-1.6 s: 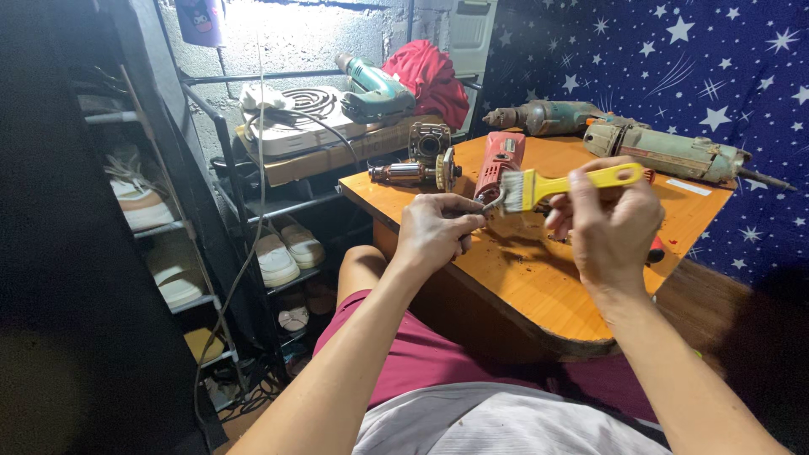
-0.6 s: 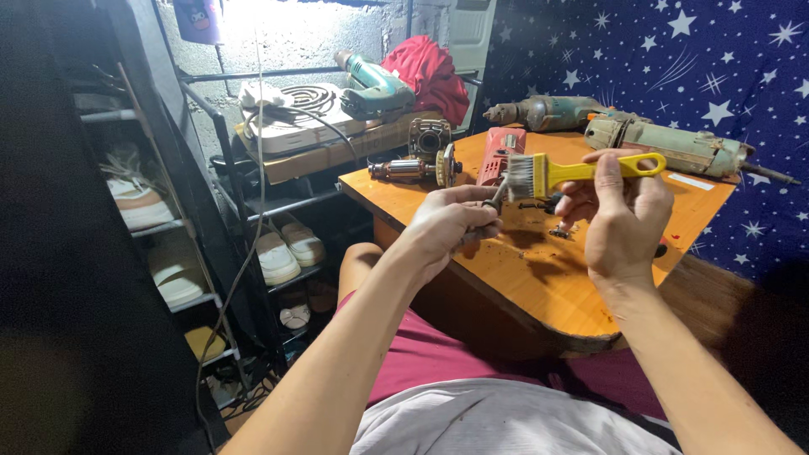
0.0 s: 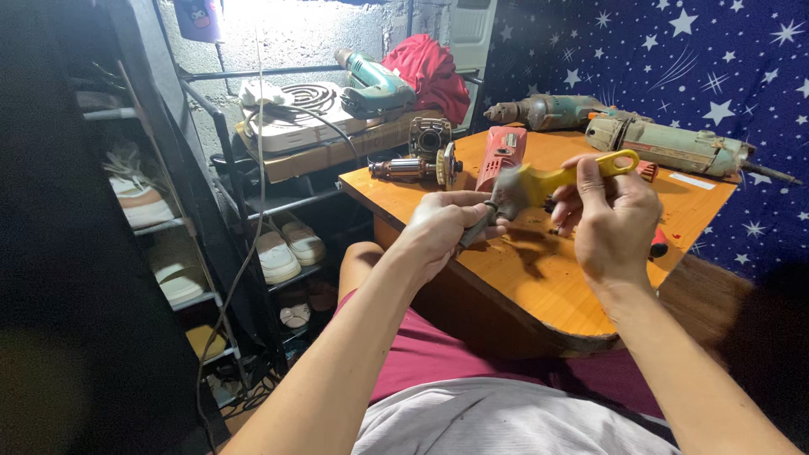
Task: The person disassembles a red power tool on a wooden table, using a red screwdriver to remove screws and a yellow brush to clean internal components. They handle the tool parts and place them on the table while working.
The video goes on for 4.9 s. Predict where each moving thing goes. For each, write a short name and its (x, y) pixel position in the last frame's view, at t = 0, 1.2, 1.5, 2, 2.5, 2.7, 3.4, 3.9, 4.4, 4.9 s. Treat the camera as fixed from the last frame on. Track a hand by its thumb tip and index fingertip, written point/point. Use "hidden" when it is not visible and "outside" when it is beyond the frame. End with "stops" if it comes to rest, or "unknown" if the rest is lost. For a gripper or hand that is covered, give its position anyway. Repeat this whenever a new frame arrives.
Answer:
yellow paintbrush: (559, 179) (586, 179) (582, 202) (569, 190) (558, 199) (585, 165) (581, 209) (588, 206) (565, 182) (565, 183)
left hand: (483, 204)/(494, 199) (491, 209)/(495, 201) (495, 196)/(506, 196) (495, 192)/(500, 183) (493, 185)/(501, 176) (489, 187)/(500, 178) (490, 178)/(498, 173) (501, 174)/(504, 171) (492, 180)/(485, 181) (490, 183)/(483, 182)
right hand: (589, 158)/(566, 168) (628, 153)/(596, 173) (618, 153)/(585, 177) (599, 154)/(588, 162) (590, 159)/(586, 174) (620, 151)/(611, 157) (615, 160)/(597, 170) (610, 162)/(608, 176) (600, 159)/(597, 162) (601, 157)/(593, 162)

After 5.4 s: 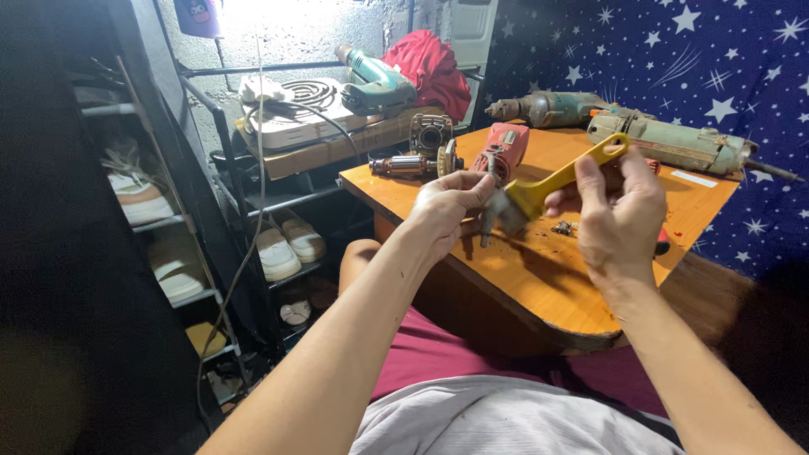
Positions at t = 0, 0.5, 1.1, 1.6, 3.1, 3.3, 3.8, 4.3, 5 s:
yellow paintbrush: (554, 183) (582, 173) (553, 176) (544, 174) (579, 168) (565, 157) (553, 147) (540, 175) (536, 180)
left hand: (490, 179)/(492, 183) (488, 179)/(493, 186) (471, 191)/(485, 203) (470, 195)/(480, 207) (492, 189)/(455, 180) (490, 186)/(460, 192) (469, 177)/(462, 195) stops
right hand: (591, 156)/(588, 165) (608, 155)/(627, 153) (581, 160)/(596, 157) (579, 153)/(583, 158) (605, 155)/(613, 155) (596, 136)/(596, 141) (578, 126)/(576, 127) (562, 147)/(561, 149) (553, 153)/(547, 157)

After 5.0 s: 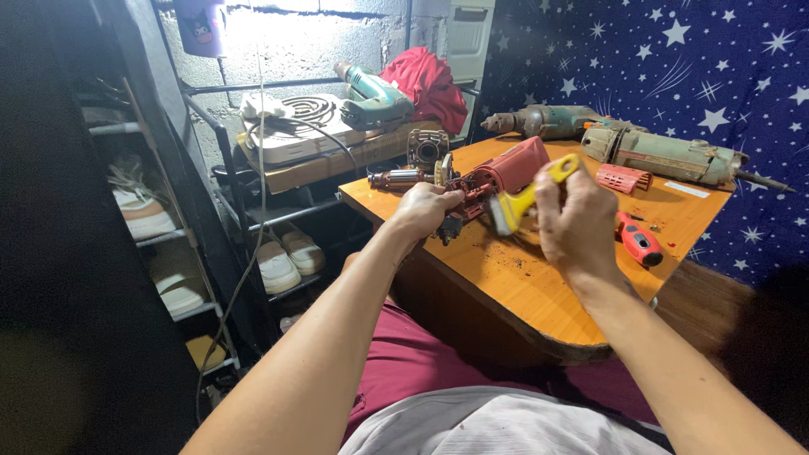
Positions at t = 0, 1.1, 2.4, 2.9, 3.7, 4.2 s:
yellow paintbrush: (531, 195) (510, 198) (501, 164) (505, 163) (525, 158) (508, 165)
right hand: (546, 168)/(540, 172) (528, 181)/(521, 187) (517, 146)/(515, 153) (531, 146)/(521, 154) (539, 140)/(529, 149) (536, 144)/(520, 156)

